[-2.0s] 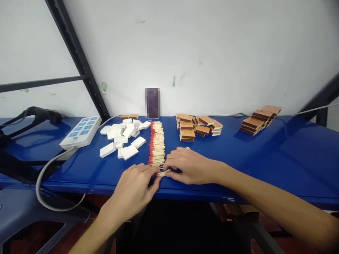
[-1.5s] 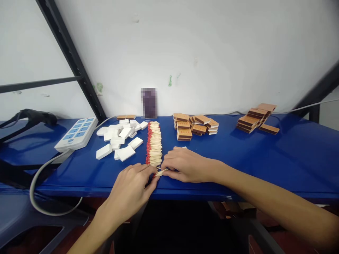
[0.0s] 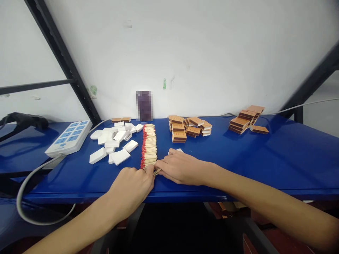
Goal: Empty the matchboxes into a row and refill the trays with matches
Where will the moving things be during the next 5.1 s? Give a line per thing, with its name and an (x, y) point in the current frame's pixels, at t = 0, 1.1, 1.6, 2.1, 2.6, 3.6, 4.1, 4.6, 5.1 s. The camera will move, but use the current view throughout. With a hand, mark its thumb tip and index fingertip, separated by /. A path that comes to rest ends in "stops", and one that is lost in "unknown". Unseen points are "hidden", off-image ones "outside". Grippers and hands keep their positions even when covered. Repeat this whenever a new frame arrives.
white matchbox tray: (179, 151) (180, 158) (180, 157) (179, 157) (181, 158) hidden hidden hidden hidden
small bunch of red-tipped matches: (157, 171) (178, 155) (179, 156) (179, 156) hidden hidden hidden hidden hidden
left hand: (149, 176)/(147, 174) (174, 155)/(169, 156) (173, 154)/(169, 156) (161, 168)/(159, 167) (182, 152)/(178, 154) (147, 177)/(146, 179) (140, 176)/(141, 180) (141, 177)/(144, 182) (142, 179)/(146, 177)
right hand: (160, 172)/(162, 171) (181, 155)/(185, 159) (185, 156)/(189, 160) (183, 154)/(184, 156) (186, 161)/(182, 151) (159, 176)/(162, 175) (155, 173)/(159, 175) (153, 176)/(157, 178) (156, 173)/(162, 173)

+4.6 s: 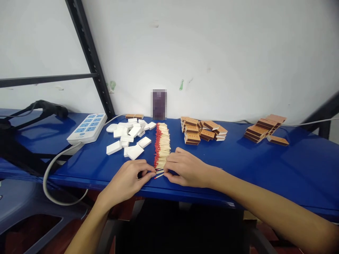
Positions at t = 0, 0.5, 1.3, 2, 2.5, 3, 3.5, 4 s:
left hand: (155, 172)/(157, 177) (156, 174)/(158, 172) (157, 175)/(159, 173) (153, 175)/(156, 172) (152, 175)/(156, 174) (152, 175)/(157, 174) (154, 177)/(156, 173) (153, 175)/(156, 169)

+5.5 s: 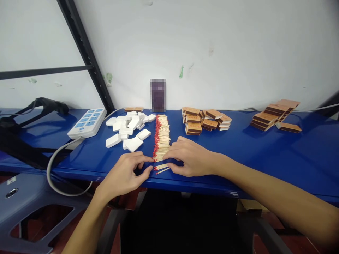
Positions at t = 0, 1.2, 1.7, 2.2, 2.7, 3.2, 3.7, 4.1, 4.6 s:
left hand: (150, 166)/(155, 163) (151, 166)/(157, 162) (151, 168)/(156, 164) (149, 160)/(151, 161) (148, 161)/(150, 163) (151, 167)/(155, 165) (155, 172)/(157, 163) (161, 170)/(157, 169) (160, 167)/(158, 168)

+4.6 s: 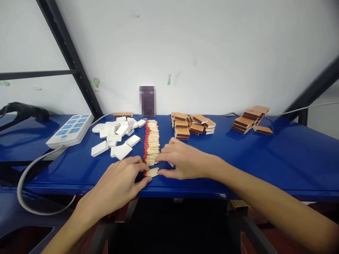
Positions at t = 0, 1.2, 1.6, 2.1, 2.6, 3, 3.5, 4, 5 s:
small bunch of red-tipped matches: (153, 172) (154, 173) (154, 175) (153, 170) (153, 171) (154, 171) (162, 164) (175, 156) hidden
left hand: (150, 175)/(149, 175) (150, 173)/(147, 178) (147, 173)/(149, 178) (144, 170)/(143, 174) (144, 172)/(144, 177) (145, 173)/(146, 177) (152, 165)/(152, 171) (170, 159)/(168, 160) (145, 165)/(144, 168)
right hand: (160, 173)/(159, 166) (200, 226)/(191, 222) (212, 232)/(205, 229) (211, 248)/(197, 241) (214, 241)/(199, 233) (199, 187)/(192, 196) (181, 152)/(176, 148) (181, 163)/(174, 145) (181, 164)/(173, 157)

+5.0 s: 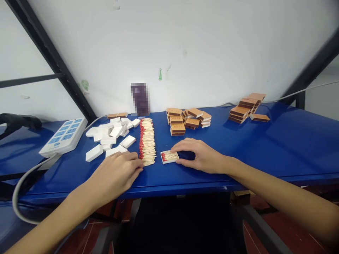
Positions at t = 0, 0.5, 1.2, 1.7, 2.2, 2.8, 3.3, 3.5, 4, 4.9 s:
single red-tipped match: hidden (151, 178) (158, 179) (170, 153) hidden hidden hidden hidden hidden hidden
left hand: (140, 166)/(141, 169) (138, 167)/(135, 173) (156, 176)/(153, 182) (168, 150)/(165, 154) (142, 169)/(144, 171) (140, 172)/(143, 168) (142, 172)/(141, 168) (142, 174)/(144, 169) (141, 174)/(143, 173) (144, 174)/(140, 169)
right hand: (177, 162)/(169, 155) (177, 161)/(168, 157) (177, 160)/(174, 161) (178, 160)/(176, 155) (178, 161)/(171, 152) (178, 161)/(163, 149) (178, 167)/(162, 153) (176, 166)/(160, 153) (175, 166)/(160, 150) (177, 164)/(162, 149)

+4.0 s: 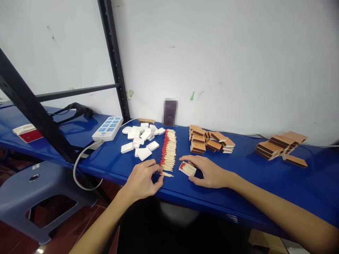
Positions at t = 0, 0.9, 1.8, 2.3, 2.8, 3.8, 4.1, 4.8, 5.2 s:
small bunch of red-tipped matches: hidden (167, 174) (167, 174) (166, 175) (165, 178) (175, 178) (181, 170) (192, 173) (190, 171)
left hand: (161, 175)/(162, 175) (164, 176)/(160, 171) (162, 177)/(166, 170) (162, 177)/(165, 171) (163, 178)/(164, 177) (170, 178)/(166, 180) (178, 171)/(173, 173) (190, 173)/(187, 176) (178, 172)/(179, 169)
right hand: (191, 178)/(180, 160) (193, 177)/(182, 160) (193, 177)/(183, 159) (193, 177)/(183, 160) (194, 179)/(183, 160) (194, 180)/(182, 159) (194, 181)/(183, 159) (194, 183)/(187, 163) (195, 174)/(186, 164)

